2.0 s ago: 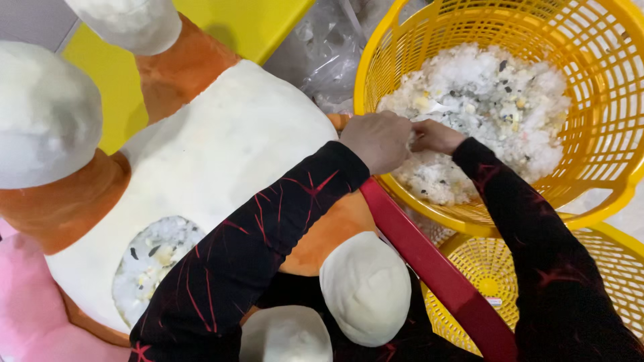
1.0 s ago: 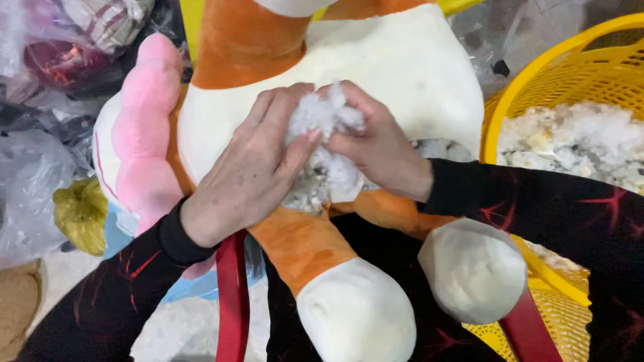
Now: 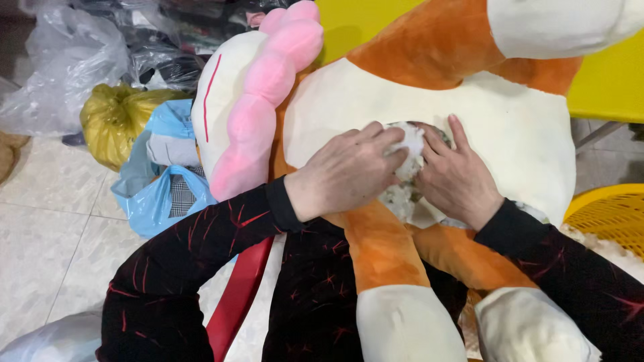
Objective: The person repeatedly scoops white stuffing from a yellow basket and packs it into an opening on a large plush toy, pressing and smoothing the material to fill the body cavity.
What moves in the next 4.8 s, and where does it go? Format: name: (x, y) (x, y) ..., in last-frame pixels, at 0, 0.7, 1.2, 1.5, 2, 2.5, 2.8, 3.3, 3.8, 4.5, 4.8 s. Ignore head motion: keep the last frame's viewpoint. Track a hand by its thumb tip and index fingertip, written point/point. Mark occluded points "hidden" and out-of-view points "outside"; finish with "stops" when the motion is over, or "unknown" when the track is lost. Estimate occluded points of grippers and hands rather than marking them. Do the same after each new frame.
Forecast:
large orange and white plush toy: (418, 136) (429, 140) (431, 141) (442, 135) (431, 142) (434, 130) (429, 144) (429, 134) (428, 137) (416, 148) (407, 151)
left hand: (387, 185)/(392, 163) (386, 192)/(376, 187) (407, 182)/(404, 135) (408, 178)/(402, 136) (402, 177)/(433, 153) (392, 163)/(378, 151) (388, 187)/(398, 168) (336, 195)/(399, 167) (335, 195)/(361, 152) (360, 249)/(307, 176) (383, 257)/(316, 175)
right hand: (418, 185)/(434, 175) (431, 208)/(425, 172) (415, 182)/(429, 132) (429, 173)/(440, 125) (467, 197)/(461, 159) (434, 202)/(476, 177) (446, 208)/(443, 182) (423, 219)/(412, 174) (424, 200)/(409, 164) (362, 188)/(362, 149) (340, 173)/(333, 170)

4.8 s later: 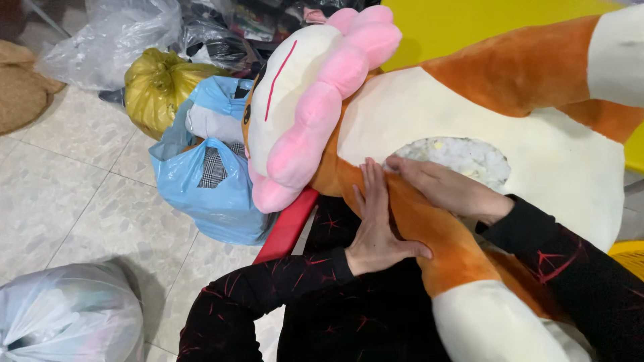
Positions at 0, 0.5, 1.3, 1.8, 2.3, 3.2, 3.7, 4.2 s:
large orange and white plush toy: (463, 156) (451, 147) (471, 154) (465, 145) (487, 145) (489, 145) (493, 163) (488, 140)
left hand: (432, 256)/(373, 166) (418, 269)/(376, 177) (391, 151)/(377, 114) (438, 160)/(419, 77) (474, 150)/(498, 60) (450, 166)/(453, 134) (449, 184)/(455, 163) (435, 166)/(430, 157)
right hand: (402, 167)/(387, 164) (405, 187)/(411, 162) (441, 173)/(441, 133) (483, 159)/(511, 116) (496, 150)/(532, 115) (481, 150)/(494, 130) (515, 219)/(498, 187) (478, 191)/(533, 179)

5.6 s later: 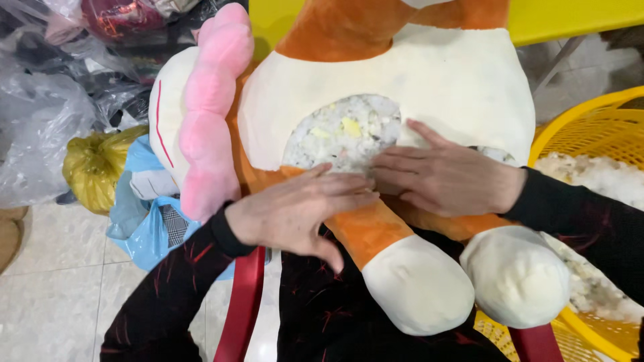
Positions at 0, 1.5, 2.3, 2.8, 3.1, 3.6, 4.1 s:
large orange and white plush toy: (362, 116) (364, 125) (350, 136) (368, 127) (351, 127) stops
left hand: (335, 216)/(371, 182) (327, 162)/(319, 143) (281, 243)/(298, 235) (294, 233)/(333, 231) (480, 201)/(500, 199) (623, 248)/(628, 248) (608, 215)/(620, 208)
right hand: (404, 202)/(379, 174) (396, 194)/(368, 156) (377, 236)/(352, 217) (517, 207)/(486, 177) outside (503, 243)/(505, 225) (514, 221)/(516, 213)

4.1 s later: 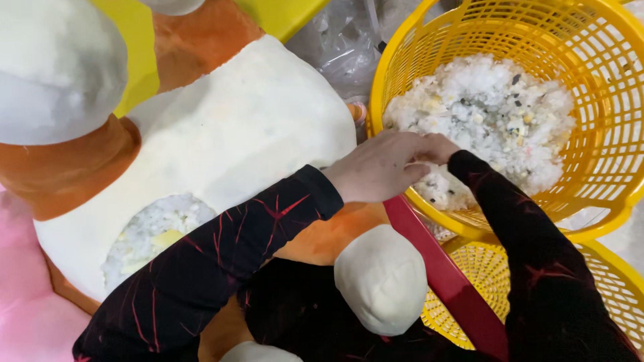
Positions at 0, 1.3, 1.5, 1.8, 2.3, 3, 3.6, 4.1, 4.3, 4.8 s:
large orange and white plush toy: (181, 186) (188, 186) (185, 190) (187, 187) (196, 181) (200, 184) (194, 184) (201, 180) (193, 185) (195, 177)
small tuft of white stuffing: (421, 161) (187, 242) (173, 251) hidden hidden hidden hidden hidden hidden hidden
left hand: (424, 171)/(435, 154) (179, 305)/(165, 278) (173, 294)/(161, 277) (166, 281)/(163, 271) (195, 300)/(181, 313) (198, 335)/(177, 346) (198, 336)/(176, 342) (186, 317)/(170, 273) (186, 322)/(155, 272) (163, 321)/(143, 284)
right hand: (413, 159)/(413, 149) (235, 265)/(226, 260) (216, 263)/(196, 259) (222, 264)/(196, 260) (245, 282)/(221, 272) (245, 284)/(224, 279) (221, 286)/(184, 271) (243, 265)/(235, 260) (239, 283)/(213, 278) (232, 271)/(203, 253)

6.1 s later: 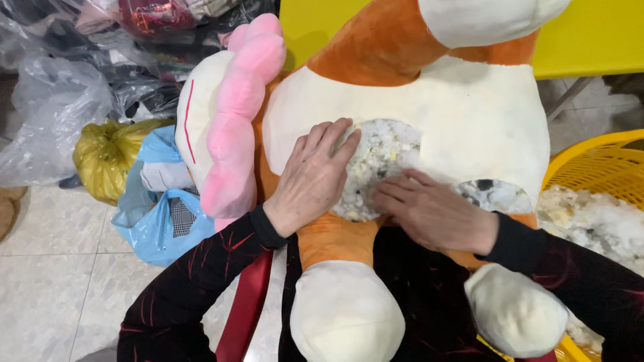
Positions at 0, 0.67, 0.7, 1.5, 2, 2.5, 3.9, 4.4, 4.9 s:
large orange and white plush toy: (382, 133) (382, 125) (382, 126) (386, 130) (385, 125) (370, 131) (369, 130) (369, 130) (374, 131)
small clump of white stuffing: hidden hidden hidden hidden hidden hidden (613, 224) (538, 166) (371, 164)
left hand: (339, 169)/(358, 129) (359, 244)/(352, 231) (359, 245)/(354, 229) (345, 197)/(370, 158) (344, 185)/(358, 148) (441, 223)/(500, 185) (589, 225)/(624, 219) (539, 219)/(609, 96) (364, 204)/(385, 188)
right hand: (402, 225)/(380, 200) (410, 214)/(391, 193) (411, 218)/(391, 200) (404, 218)/(388, 176) (445, 218)/(419, 178) outside (622, 226)/(624, 223) (564, 152)/(558, 124) (387, 183)/(379, 169)

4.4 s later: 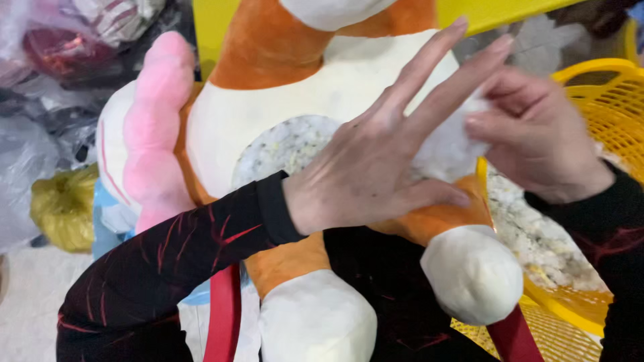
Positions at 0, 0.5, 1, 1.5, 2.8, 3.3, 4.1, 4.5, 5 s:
large orange and white plush toy: (312, 131) (319, 128) (323, 129) (330, 129) (326, 132) (324, 128) (320, 125) (320, 133) (320, 127)
small clump of white stuffing: (453, 143) (305, 167) hidden hidden hidden hidden hidden hidden hidden
left hand: (446, 202)/(463, 73) (297, 211)/(315, 191) (291, 224)/(300, 208) (291, 231)/(301, 217) (296, 225)/(305, 206) (290, 224)/(299, 194) (294, 222)/(287, 215) (294, 217)/(310, 185) (289, 217)/(308, 192)
right hand: (474, 125)/(462, 97) (332, 181)/(321, 169) (342, 194)/(324, 171) (348, 200)/(330, 188) (341, 217)/(329, 202) (343, 245)/(320, 214) (344, 196)/(326, 182) (331, 228)/(324, 197) (354, 206)/(330, 186)

